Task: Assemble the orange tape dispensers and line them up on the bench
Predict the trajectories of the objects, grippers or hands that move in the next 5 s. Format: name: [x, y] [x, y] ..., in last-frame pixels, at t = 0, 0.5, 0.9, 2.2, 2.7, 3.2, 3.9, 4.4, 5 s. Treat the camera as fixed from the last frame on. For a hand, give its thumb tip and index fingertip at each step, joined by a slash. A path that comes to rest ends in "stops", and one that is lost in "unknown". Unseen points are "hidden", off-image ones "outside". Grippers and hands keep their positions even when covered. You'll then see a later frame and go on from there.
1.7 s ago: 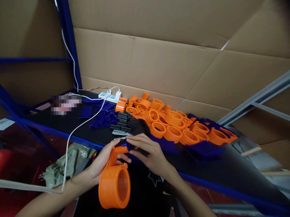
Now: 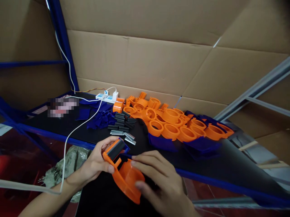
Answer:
orange tape dispenser body: [126, 176] [138, 169] [126, 182] [134, 160] [132, 155] [131, 155] [126, 165] [129, 166] [124, 183]
curved blue plastic cover: [162, 143] [162, 143] [162, 143] [150, 135] [135, 141] [132, 142] [140, 163] [142, 162] [139, 185]
small blue end cap: [126, 148] [113, 136] [104, 155] [115, 151] [113, 153] [112, 155] [120, 170] [121, 167] [118, 201]
left hand: [111, 167]/[118, 137] [104, 142]/[123, 139] [103, 151]/[121, 145] [122, 152]/[121, 138] [123, 154]/[115, 137] [122, 154]/[114, 136] [129, 174]/[124, 147] [130, 174]/[127, 146] [126, 206]/[131, 163]
right hand: [135, 177]/[131, 164] [139, 156]/[131, 156] [140, 163]/[135, 164] [166, 135]/[166, 127] [151, 143]/[151, 137] [148, 147]/[147, 143] [141, 175]/[138, 160] [140, 174]/[139, 159] [138, 167]/[140, 168]

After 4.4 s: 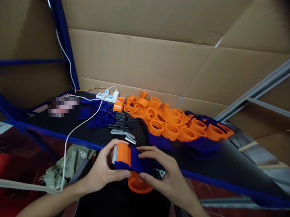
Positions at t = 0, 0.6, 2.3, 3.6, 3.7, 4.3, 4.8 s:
orange tape dispenser body: [129, 165] [124, 182] hidden [232, 123] stops
orange tape dispenser body: [198, 131] [198, 131] [198, 131] [199, 121] [199, 120] [131, 172] [116, 172]
curved blue plastic cover: [142, 162] [140, 184] hidden hidden hidden [219, 115] [219, 115]
small blue end cap: [121, 166] [118, 200] hidden hidden hidden hidden hidden
left hand: [131, 173]/[127, 145] [126, 205]/[132, 162] [133, 157]/[140, 165] [136, 163]/[141, 170] [136, 163]/[141, 170] [121, 158]/[126, 139] [121, 142]/[123, 139]
right hand: [141, 173]/[139, 158] [139, 166]/[141, 168] unknown

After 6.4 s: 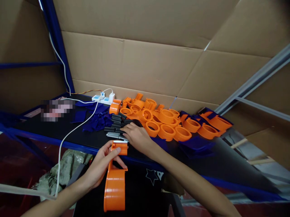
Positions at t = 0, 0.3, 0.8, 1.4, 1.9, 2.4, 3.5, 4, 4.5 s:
orange tape dispenser body: [115, 180] [116, 176] [122, 174] [115, 174] [107, 178] [108, 184] [105, 167] [106, 176] [101, 185]
small blue end cap: hidden hidden hidden hidden hidden hidden [112, 119] [117, 139] [124, 148]
black roller: hidden [124, 128] [117, 144] [112, 145] [112, 143] [111, 147] [95, 139] [103, 141] [112, 145]
serrated metal blade: [120, 142] [117, 140] [115, 140] [112, 141] hidden hidden hidden hidden hidden
left hand: [121, 146]/[121, 146] [120, 146]/[120, 143] [121, 148]/[118, 141] [116, 146]/[116, 140] [110, 140]/[114, 146] [108, 140]/[116, 146] [102, 136]/[106, 133] [109, 140]/[108, 138] [114, 144]/[115, 146]
right hand: [124, 133]/[121, 130] [128, 131]/[124, 128] [126, 145]/[120, 141] [128, 151]/[120, 151] [126, 144]/[121, 139] [102, 128]/[100, 122] [111, 116]/[108, 116] [118, 145]/[114, 133] [125, 159]/[119, 137]

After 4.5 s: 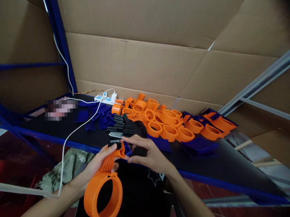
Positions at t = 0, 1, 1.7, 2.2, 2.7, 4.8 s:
orange tape dispenser body: [104, 184] [108, 187] [107, 189] [107, 189] [110, 190] outside
curved blue plastic cover: [160, 143] [160, 143] [160, 143] [160, 143] [160, 143] [150, 143]
small blue end cap: [127, 148] [124, 150] [126, 154] [125, 156] [126, 160] hidden
black roller: [115, 145] [116, 148] [118, 149] [116, 150] [117, 153] hidden
left hand: [117, 143]/[118, 146] [120, 151]/[120, 150] [123, 153]/[121, 149] [121, 153]/[121, 149] [123, 156]/[121, 150] outside
right hand: [129, 159]/[122, 137] [127, 154]/[123, 142] [128, 162]/[126, 150] [127, 162]/[125, 151] [128, 162]/[127, 152] [152, 150]/[148, 147]

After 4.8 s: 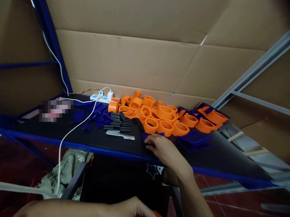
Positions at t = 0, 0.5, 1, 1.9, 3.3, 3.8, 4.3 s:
orange tape dispenser body: [157, 215] hidden hidden [130, 148] [125, 147] [119, 154] [119, 157]
curved blue plastic cover: [147, 139] [150, 135] [159, 133] [131, 131] [126, 134] [134, 154] [135, 156]
small blue end cap: hidden hidden hidden [109, 143] [104, 143] [112, 165] [114, 172]
right hand: [149, 145]/[145, 144] [155, 135]/[158, 136] [168, 127]/[169, 118] [146, 134]/[146, 129] [144, 142]/[138, 136] [132, 166]/[126, 142] [133, 169]/[125, 148]

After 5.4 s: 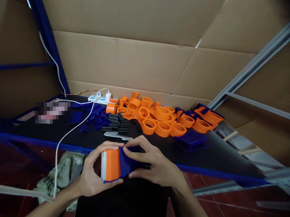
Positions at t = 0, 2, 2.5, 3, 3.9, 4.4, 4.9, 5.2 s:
orange tape dispenser body: [116, 165] [199, 110] [198, 112] stops
orange tape dispenser body: [169, 110] [169, 110] [171, 110] [173, 97] [109, 160] [110, 162] [115, 167] [112, 171]
curved blue plastic cover: [131, 162] [191, 105] stops
serrated metal blade: hidden [128, 139] [128, 139] [128, 139] [125, 139] [126, 138] [120, 136] [118, 137]
left hand: [120, 177]/[118, 148] [126, 155]/[134, 164] [128, 161]/[136, 167] [133, 169]/[140, 164] [108, 138]/[114, 135] [112, 139]/[116, 138] [118, 143]/[120, 140] [117, 143]/[119, 139]
right hand: [131, 177]/[121, 151] [188, 104]/[191, 103] [169, 111]/[169, 109] [179, 100]/[180, 99] [127, 140]/[125, 136] [130, 135]/[129, 136] [125, 138]/[125, 138] [122, 133]/[120, 132]

